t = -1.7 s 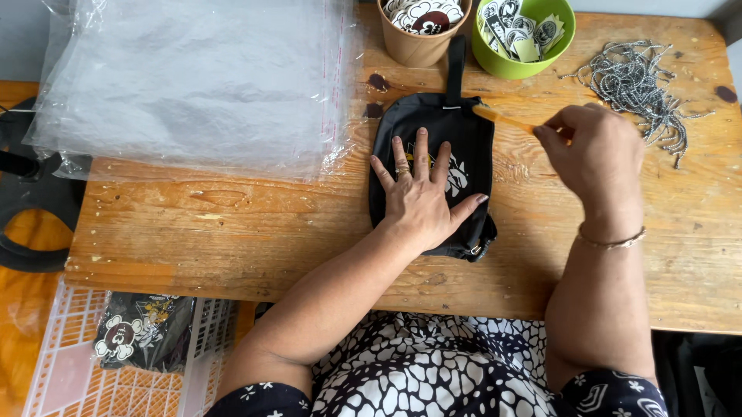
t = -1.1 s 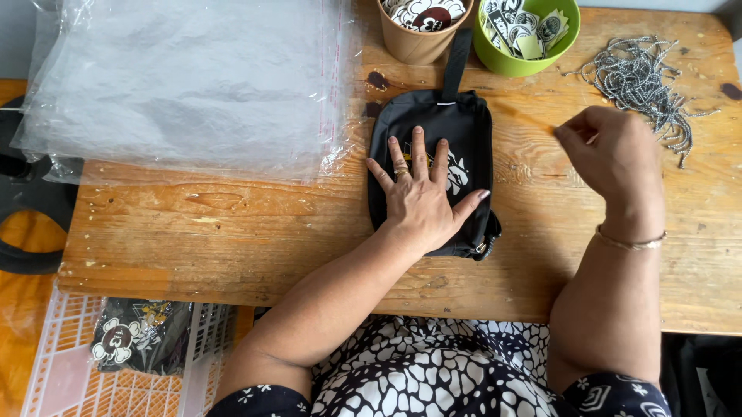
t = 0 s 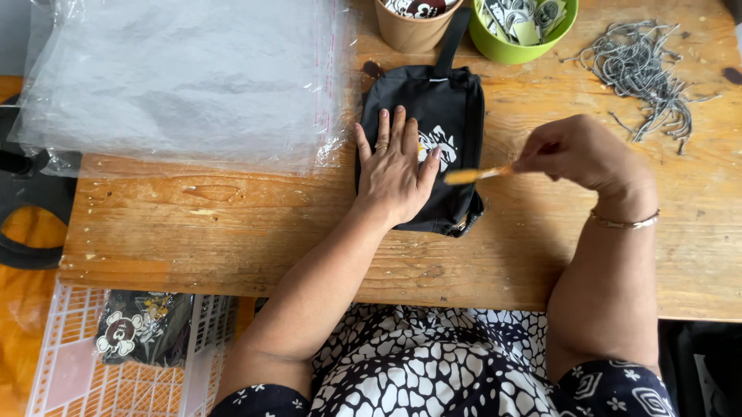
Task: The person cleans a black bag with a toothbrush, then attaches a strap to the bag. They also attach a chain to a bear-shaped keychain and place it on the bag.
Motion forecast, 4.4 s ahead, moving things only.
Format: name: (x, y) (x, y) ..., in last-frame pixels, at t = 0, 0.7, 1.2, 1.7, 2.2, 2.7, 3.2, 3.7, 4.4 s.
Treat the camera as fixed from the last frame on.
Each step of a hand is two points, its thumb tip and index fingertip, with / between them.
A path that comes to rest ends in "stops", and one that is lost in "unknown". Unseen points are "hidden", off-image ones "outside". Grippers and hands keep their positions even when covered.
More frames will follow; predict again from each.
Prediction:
black printed pouch: (423, 151) (419, 167) (439, 184) (430, 208) (437, 217) (444, 217) (454, 228) (455, 234) (461, 210)
orange toothbrush: (496, 171) (529, 99) (533, 94) stops
left hand: (439, 149)/(416, 123) (440, 158)/(401, 145) (397, 129)/(373, 96) (435, 145)/(423, 115) (439, 135)/(433, 136) (449, 134)/(435, 135) (470, 146)/(453, 128) (468, 152)/(465, 151) (447, 129)/(442, 127)
right hand: (515, 169)/(526, 172) (542, 109)/(552, 107) (475, 118)/(495, 87) (452, 137)/(458, 108) (442, 149)/(448, 115) (458, 127)/(457, 110) (462, 110)/(474, 112) (468, 122)/(470, 80) (487, 102)/(462, 125)

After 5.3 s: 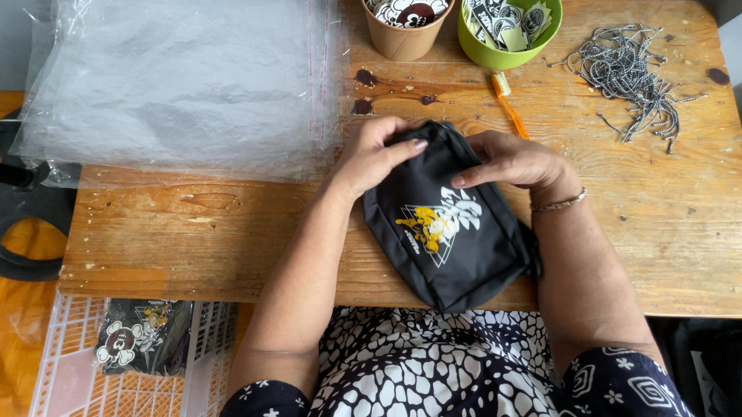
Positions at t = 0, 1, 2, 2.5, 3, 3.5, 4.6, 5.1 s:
black printed pouch: (448, 218) (437, 172) (439, 172) (439, 173) (439, 173) (438, 175) (430, 174) (428, 175)
left hand: (426, 146)/(426, 133) (373, 154)/(363, 155) (398, 156)/(385, 160) (403, 151)/(393, 154) (409, 113)/(416, 118) (409, 159)/(391, 116) (440, 141)/(448, 120) (462, 130)/(466, 109)
right hand: (451, 186)/(446, 175) (391, 175)/(414, 124) (389, 184)/(411, 126) (391, 181)/(412, 124) (392, 180)/(415, 119) (387, 186)/(411, 127) (473, 129)/(475, 95) (475, 139)/(471, 104)

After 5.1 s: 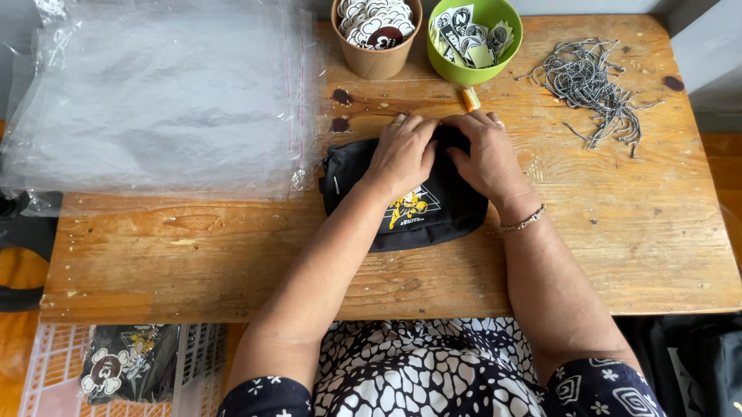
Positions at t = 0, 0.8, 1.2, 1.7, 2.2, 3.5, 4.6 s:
skull-and-crossbones bear-like tag: hidden hidden hidden hidden hidden (383, 15) (419, 155)
left hand: (436, 144)/(438, 123) (428, 139)/(423, 130) (429, 135)/(420, 135) (423, 132)/(415, 135) (409, 129)/(402, 119) outside (411, 133)/(412, 131)
right hand: (449, 152)/(443, 119) (447, 144)/(449, 123) (440, 141)/(445, 114) (446, 137)/(442, 116) (437, 136)/(438, 120) (400, 11)/(403, 1) (438, 159)/(437, 156)

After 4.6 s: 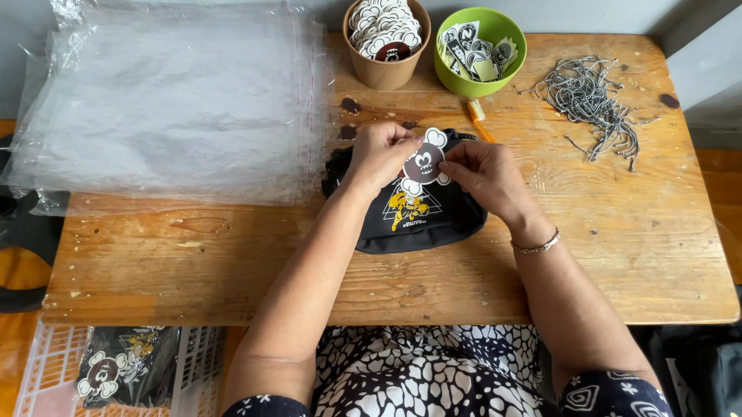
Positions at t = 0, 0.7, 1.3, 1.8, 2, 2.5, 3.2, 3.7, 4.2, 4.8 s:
skull-and-crossbones bear-like tag: (425, 162) (436, 172) (436, 173) (435, 172) (436, 173) (437, 165) (438, 160) (436, 164) (442, 166) (448, 187)
single black-and-white tag cord: hidden hidden hidden (546, 119) (534, 116) (470, 174) (441, 151) (448, 150) (450, 156) hidden
pile of black-and-white cords: (587, 100) (578, 90) (535, 107) (530, 118) stops
left hand: (418, 141)/(419, 139) (437, 150)/(434, 154) (435, 156)/(437, 154) (436, 151)/(433, 156) (435, 151)/(432, 155) (430, 148)/(432, 146) (432, 152)/(439, 142) (437, 155)/(446, 143) (441, 158)/(452, 147) (441, 160)/(446, 160)
right hand: (444, 167)/(443, 164) (574, 122)/(606, 98) (526, 135)/(531, 132) (547, 118)/(554, 119) (538, 113)/(542, 114) (470, 158)/(466, 151) (446, 155)/(447, 152) (448, 152)/(455, 157) (455, 154)/(461, 153) (447, 160)/(451, 156)

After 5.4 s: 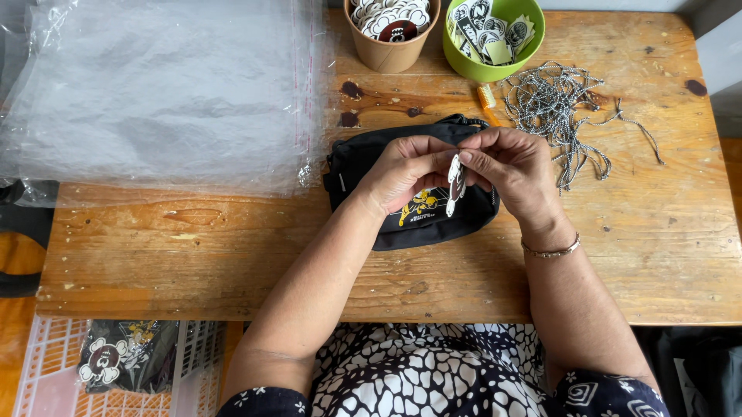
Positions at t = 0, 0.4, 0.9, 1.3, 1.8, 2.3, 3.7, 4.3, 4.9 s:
skull-and-crossbones bear-like tag: (456, 184) (458, 187) (456, 186) (457, 185) (455, 183) (453, 178) (439, 186) (438, 183) (447, 186)
single black-and-white tag cord: hidden hidden hidden hidden hidden hidden (438, 147) (446, 153) (472, 145)
left hand: (464, 157)/(466, 153) (466, 158)/(468, 158) (463, 155)/(466, 154) (468, 155)/(469, 151) (468, 153)/(470, 152) (466, 149)/(468, 149) (447, 148)/(440, 132) (437, 148)/(435, 122) (447, 151)/(448, 143)
right hand: (460, 154)/(464, 151) (462, 158)/(467, 153) (462, 157)/(466, 153) (462, 154)/(465, 150) (461, 151)/(463, 147) (463, 147)/(464, 143) (442, 164)/(443, 154) (477, 163)/(458, 149) (478, 145)/(474, 142)

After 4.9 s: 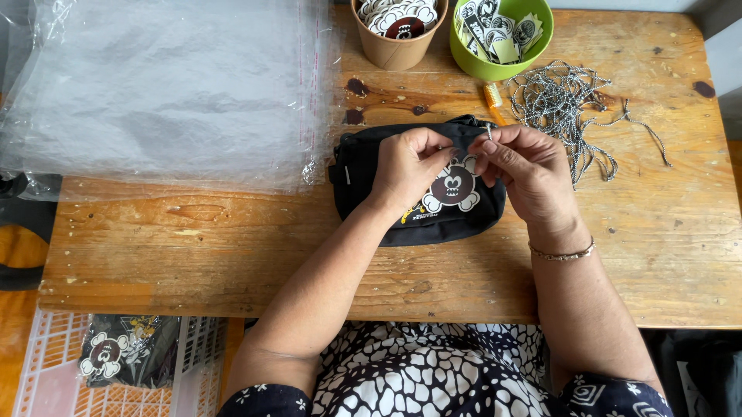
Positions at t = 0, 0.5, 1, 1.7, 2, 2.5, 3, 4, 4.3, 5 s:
black printed pouch: (419, 182) (419, 182) (419, 182) (419, 182) (419, 191) (407, 194) (404, 194) (403, 198) (402, 202) (401, 204)
skull-and-crossbones bear-like tag: (452, 185) (451, 186) (453, 188) (457, 193) (465, 201) (471, 223) (452, 216) stops
single black-and-white tag cord: (478, 144) (464, 144) (468, 149) (474, 154) (476, 157) (462, 174) hidden hidden hidden hidden
left hand: (453, 150)/(454, 142) (452, 134)/(450, 142) (458, 131)/(451, 144) (468, 139)/(453, 145) (445, 166)/(435, 138) (428, 170)/(415, 139) (450, 141)/(458, 135) (450, 150)/(452, 151) (445, 155)/(453, 155) (439, 150)/(443, 150)
right hand: (484, 144)/(481, 141) (465, 152)/(460, 150) (464, 153)/(461, 152) (454, 159)/(453, 161) (482, 169)/(476, 170) (471, 186)/(470, 183) (453, 185)/(450, 184) stops

